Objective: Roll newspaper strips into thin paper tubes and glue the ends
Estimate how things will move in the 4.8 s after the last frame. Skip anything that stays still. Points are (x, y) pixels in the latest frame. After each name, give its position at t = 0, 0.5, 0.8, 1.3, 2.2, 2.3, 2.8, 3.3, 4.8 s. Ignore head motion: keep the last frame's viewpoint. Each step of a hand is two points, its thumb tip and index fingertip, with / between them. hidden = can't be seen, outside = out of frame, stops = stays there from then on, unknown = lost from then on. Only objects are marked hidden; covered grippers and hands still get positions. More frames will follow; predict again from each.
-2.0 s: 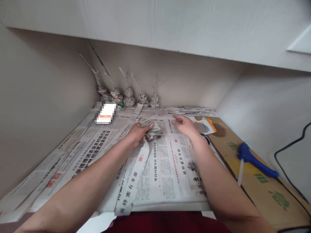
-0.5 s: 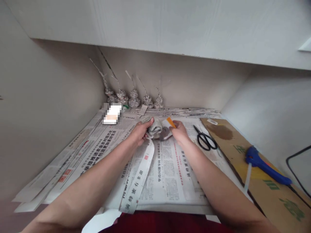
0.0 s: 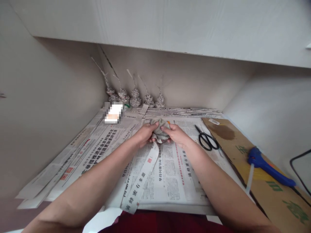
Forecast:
newspaper strip rolled into a tube: (144, 175) (138, 169) (147, 165) (147, 167) stops
grey cloth: (160, 129) (162, 123) (163, 126) (164, 131) (152, 126) stops
left hand: (161, 121)/(160, 130) (151, 112)/(151, 119) (154, 116)/(159, 117) (159, 124)/(159, 122) (163, 127)/(160, 122) (163, 127)/(160, 122) (165, 126)/(163, 125) (166, 127)/(166, 129) (166, 126)/(165, 129)
right hand: (160, 126)/(160, 130) (169, 119)/(169, 119) (161, 130)/(162, 122) (162, 135)/(159, 127) (165, 124)/(162, 126) (165, 125)/(162, 125) (162, 127)/(159, 126) (164, 125)/(162, 127) (164, 125)/(161, 126)

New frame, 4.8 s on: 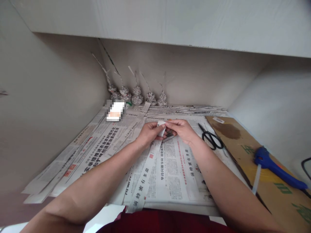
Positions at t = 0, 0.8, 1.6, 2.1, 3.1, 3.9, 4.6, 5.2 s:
left hand: (168, 125)/(167, 127) (167, 128)/(167, 129) (168, 128)/(168, 129) (168, 129)/(168, 130) (171, 131)/(170, 133) (170, 130)/(169, 132) stops

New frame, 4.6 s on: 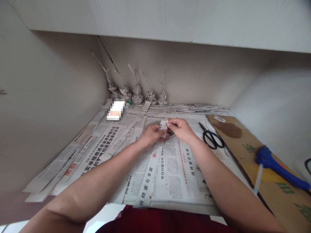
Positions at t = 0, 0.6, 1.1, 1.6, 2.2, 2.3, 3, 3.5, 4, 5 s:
left hand: (170, 130)/(169, 132) (169, 129)/(168, 132) (169, 132)/(168, 134) (171, 131)/(169, 135) (171, 129)/(171, 134) (172, 130)/(171, 134) (173, 131)/(172, 135) (173, 132)/(173, 136) stops

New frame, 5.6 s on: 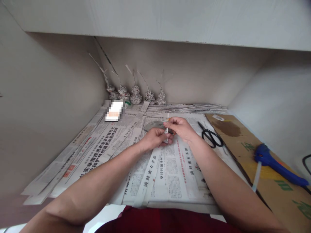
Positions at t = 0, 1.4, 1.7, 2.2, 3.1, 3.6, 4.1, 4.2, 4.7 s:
newspaper strip rolled into a tube: (155, 157) (156, 153) (156, 152) (157, 152) (158, 149) (159, 149) (164, 145) stops
right hand: (164, 123)/(169, 126) (165, 124)/(166, 127) (165, 124)/(167, 127) (165, 125)/(167, 128) (165, 124)/(166, 126) (166, 124)/(169, 127) (169, 118)/(167, 122) (166, 126)/(165, 126) (166, 131)/(168, 133)

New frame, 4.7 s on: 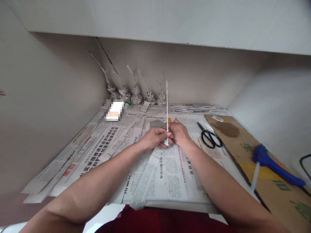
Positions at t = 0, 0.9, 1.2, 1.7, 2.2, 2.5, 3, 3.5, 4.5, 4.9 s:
right hand: (166, 132)/(167, 133) (166, 121)/(162, 123) (165, 122)/(165, 125) (166, 122)/(162, 125) (166, 121)/(167, 125) (166, 123)/(166, 126) (167, 122)/(169, 125) (167, 122)/(167, 125) (167, 123)/(169, 126) (168, 123)/(170, 126)

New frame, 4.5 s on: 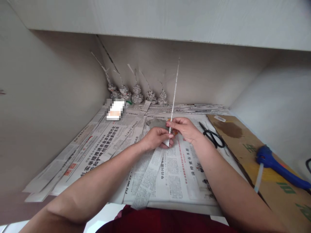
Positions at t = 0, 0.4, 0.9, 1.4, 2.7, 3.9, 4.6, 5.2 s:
right hand: (169, 123)/(171, 126) (169, 123)/(171, 126) (168, 124)/(168, 126) (169, 123)/(171, 125) (164, 127)/(166, 133) (169, 122)/(166, 125) (171, 121)/(168, 121) (171, 122)/(168, 124)

